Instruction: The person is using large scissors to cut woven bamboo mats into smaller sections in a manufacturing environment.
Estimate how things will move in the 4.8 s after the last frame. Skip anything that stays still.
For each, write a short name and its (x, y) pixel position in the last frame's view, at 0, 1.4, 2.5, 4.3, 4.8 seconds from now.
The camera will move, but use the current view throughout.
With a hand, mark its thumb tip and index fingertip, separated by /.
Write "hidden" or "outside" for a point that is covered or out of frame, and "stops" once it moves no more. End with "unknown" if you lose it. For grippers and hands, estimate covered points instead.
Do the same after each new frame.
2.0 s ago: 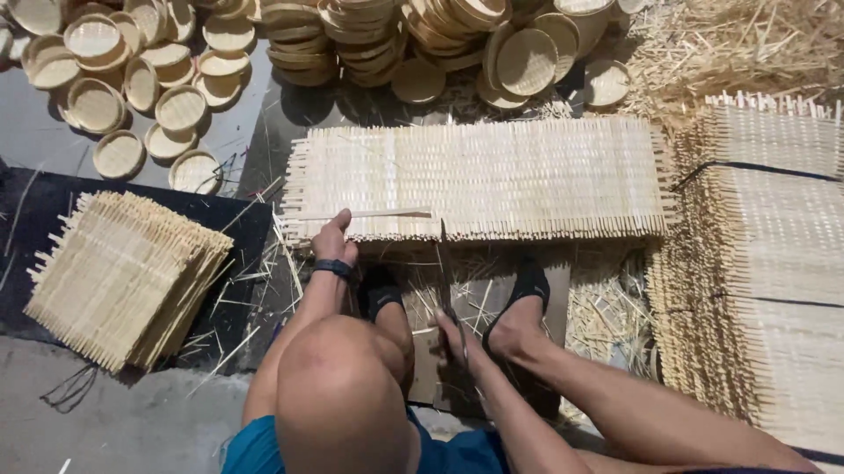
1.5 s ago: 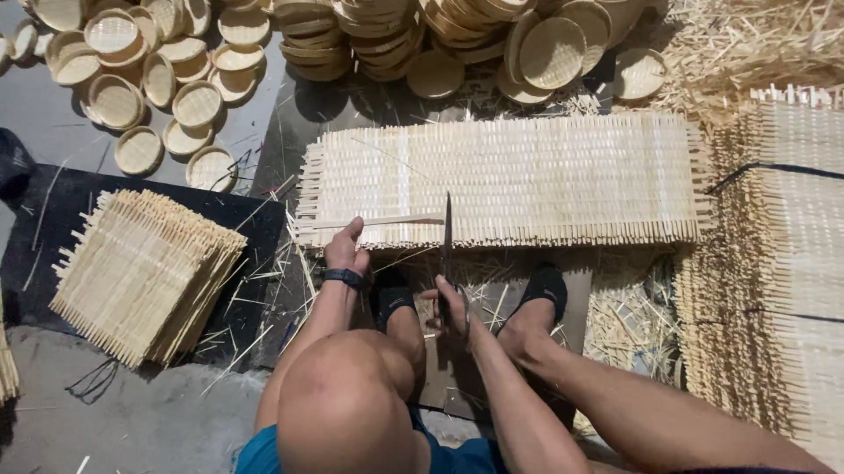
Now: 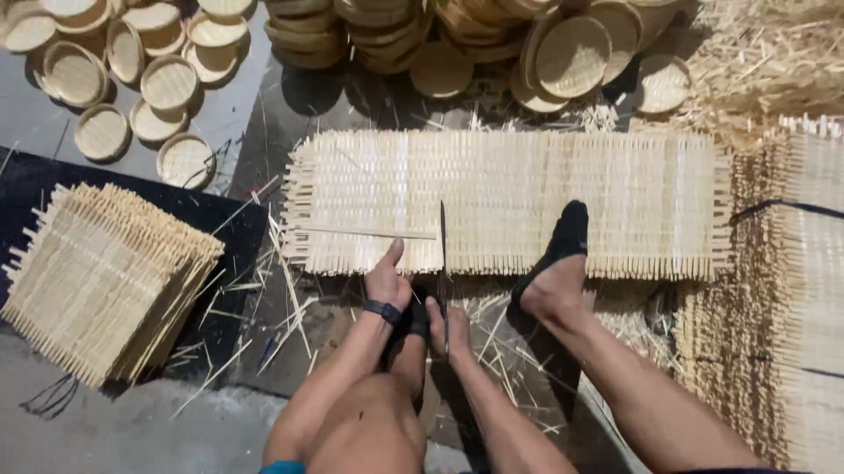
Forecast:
large black scissors: (444, 279) (450, 247) (450, 248) hidden (455, 358)
thin bamboo measuring stick: (367, 232) (358, 227) (348, 217) hidden hidden
long woven bamboo mat: (506, 204) (500, 212) (499, 224) (544, 199) (544, 199)
square woven bamboo piece with fringed end: hidden hidden hidden (87, 305) (60, 299)
left hand: (395, 241)/(398, 239) (390, 263)/(405, 264) (381, 273)/(387, 271) (86, 350)/(64, 359) (143, 262)/(96, 247)
right hand: (431, 295)/(436, 312) (441, 276)/(439, 303) (437, 256)/(447, 270) unknown

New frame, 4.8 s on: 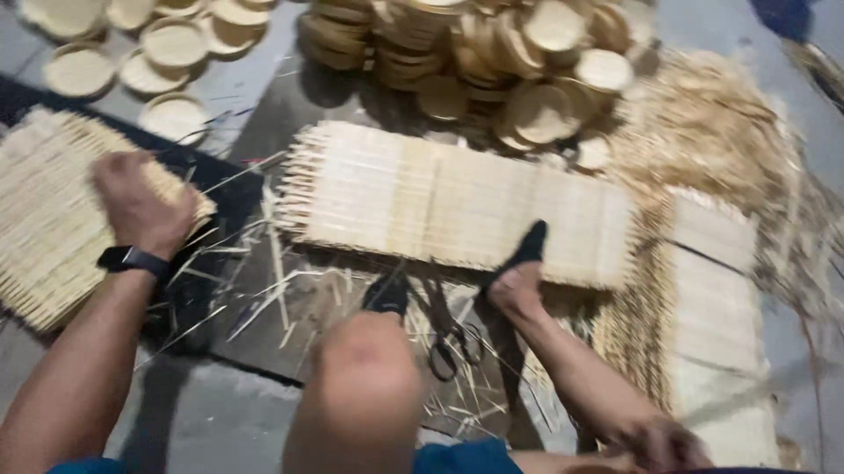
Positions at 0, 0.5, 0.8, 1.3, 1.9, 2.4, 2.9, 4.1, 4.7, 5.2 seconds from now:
large black scissors: (444, 329) (444, 329) (444, 329) (444, 329) (444, 329) (446, 325) (547, 356) (510, 286) (518, 285) (519, 284)
thin bamboo measuring stick: hidden (729, 435) (576, 324) (472, 234) (476, 237) (487, 226) (521, 209) (474, 217) (505, 218) (505, 218)
long woven bamboo mat: (530, 221) (530, 221) (529, 222) (534, 230) (530, 237) (533, 218) (550, 210) (511, 210) (533, 217) (512, 225)
left hand: (186, 189)/(147, 163) (415, 192)/(401, 166) (428, 225)/(413, 221) (433, 240)/(405, 226) (435, 239)/(404, 227) (447, 223)/(433, 216) (480, 196)/(472, 192) (430, 204)/(411, 193) (503, 265)/(482, 269) (480, 260)/(477, 265)

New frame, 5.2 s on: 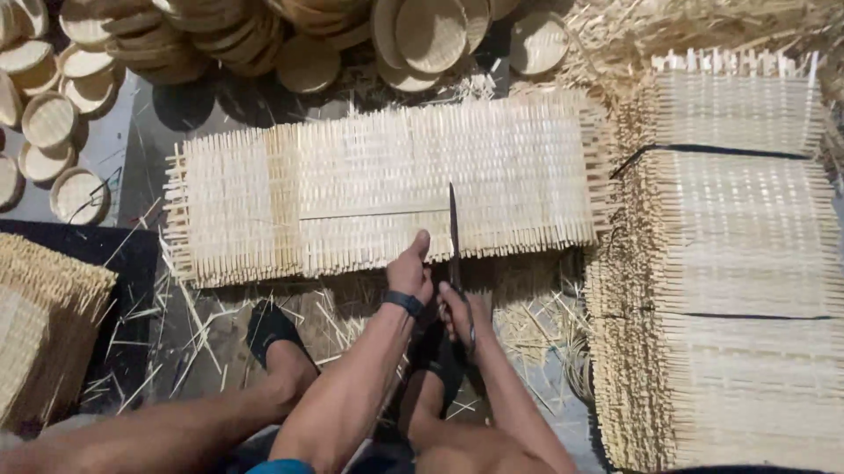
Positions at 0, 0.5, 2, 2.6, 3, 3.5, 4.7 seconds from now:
large black scissors: (455, 263) (449, 268) (465, 258) (460, 239) (463, 238) (467, 222) hidden
thin bamboo measuring stick: (374, 213) (373, 225) (380, 225) (372, 234) (375, 231) (373, 234) (352, 210)
long woven bamboo mat: (451, 182) (450, 189) (460, 209) (456, 202) (460, 203) (539, 200) (539, 231)
square woven bamboo piece: hidden hidden hidden hidden hidden (377, 218) (371, 190)
left hand: (421, 236)/(425, 240) (417, 242)/(420, 246) (425, 259)/(424, 268) (420, 266)/(426, 265) (424, 270)/(427, 267) (424, 276)/(427, 277) (409, 294)/(413, 284)
right hand: (443, 291)/(439, 312) (441, 287)/(441, 310) (457, 294)/(454, 311) (451, 273)/(446, 273) (451, 289)/(452, 276) (463, 263)/(457, 263) (424, 316)/(433, 300)

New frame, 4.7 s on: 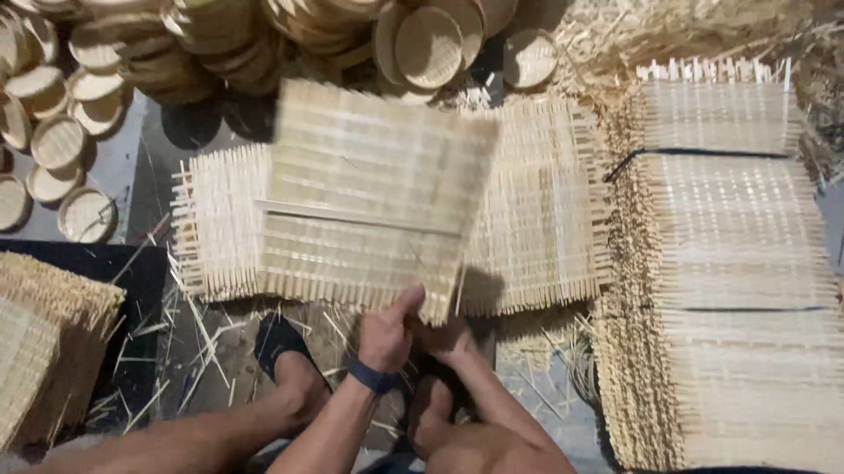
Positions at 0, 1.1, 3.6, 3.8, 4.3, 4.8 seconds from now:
thin bamboo measuring stick: (359, 219) hidden hidden (403, 282) (536, 285) hidden
long woven bamboo mat: (538, 237) (494, 242) hidden hidden hidden hidden
square woven bamboo piece: (376, 200) (587, 245) (50, 317) (52, 325) stops
long woven bamboo mat: (222, 221) (222, 221) (222, 221) (222, 221) (341, 225) (234, 228)
left hand: (414, 301)/(417, 291) (467, 226)/(456, 231) (100, 327)/(126, 316) (199, 286)/(205, 292) (234, 264)/(227, 276) (216, 172)/(213, 172)
right hand: (429, 323)/(438, 308) (582, 291)/(572, 278) (469, 338)/(479, 325) (398, 308)/(429, 280) (516, 311)/(524, 320) (575, 313)/(563, 329)

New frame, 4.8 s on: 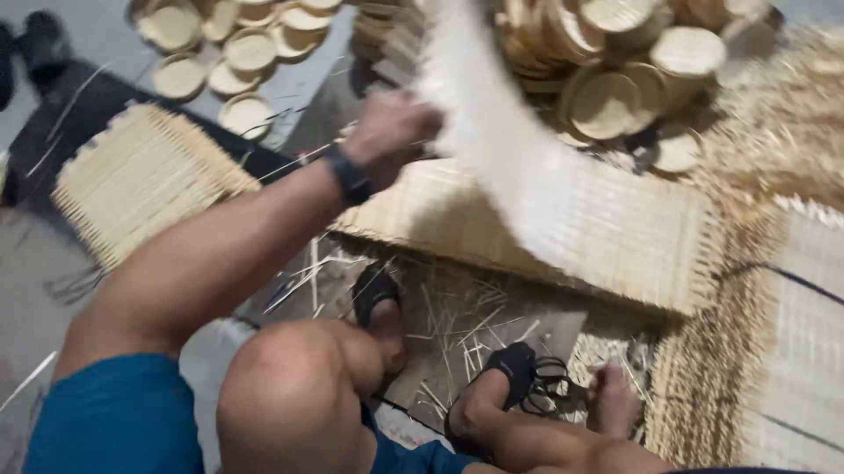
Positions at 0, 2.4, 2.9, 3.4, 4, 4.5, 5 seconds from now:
thin bamboo measuring stick: hidden hidden (581, 300) (596, 288) (592, 292) (588, 262) (401, 201)
long woven bamboo mat: (514, 165) (547, 116) (546, 195) (527, 200) (522, 202) (504, 202) (506, 207)
left hand: (436, 123)/(431, 123) (370, 163)/(386, 164) (375, 200)/(369, 208) (369, 198)/(345, 201) (365, 202)/(346, 207) (367, 208)/(362, 211) (375, 214)/(372, 220)

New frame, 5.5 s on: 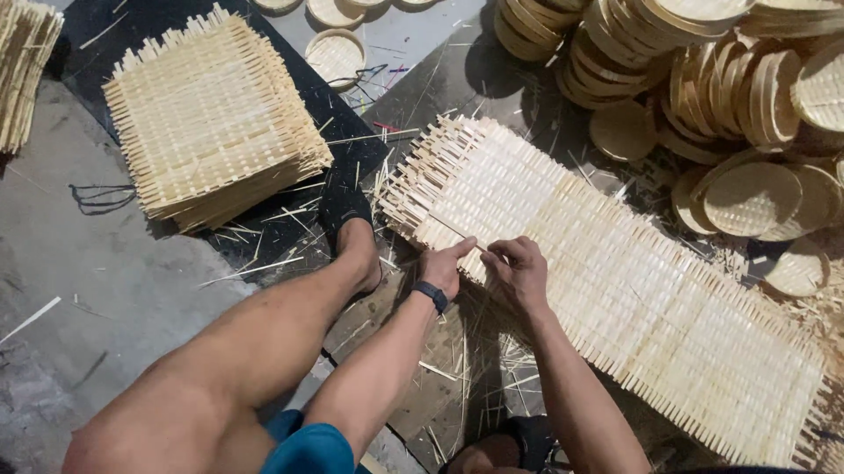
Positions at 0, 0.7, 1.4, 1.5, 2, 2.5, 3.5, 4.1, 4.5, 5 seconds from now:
large black scissors: hidden outside (606, 454) (604, 455) outside (590, 455) (518, 384) (537, 353) (526, 339) (543, 329)
thin bamboo measuring stick: (475, 245) (478, 244) (514, 229) (507, 235) (490, 242) (487, 242) (502, 251) (502, 250) (502, 253) (484, 252)
long woven bamboo mat: (607, 287) (603, 277) (631, 274) (625, 278) (598, 273) (606, 283) (639, 304) (644, 302) (653, 303) (628, 306)
left hand: (471, 243)/(464, 246) (467, 235)/(459, 232) (501, 226)/(489, 215) (496, 232)/(485, 222) (481, 236)/(474, 230) (480, 233)/(469, 231) (492, 243)/(475, 236) (489, 245)/(475, 238) (495, 256)/(478, 245) (515, 272)/(511, 268)
right hand: (484, 256)/(493, 249) outside outside (556, 466)/outside (603, 465)/outside outside (498, 398)/(481, 416) (519, 355)/(502, 378) (504, 353)/(493, 367) (526, 339)/(501, 363)

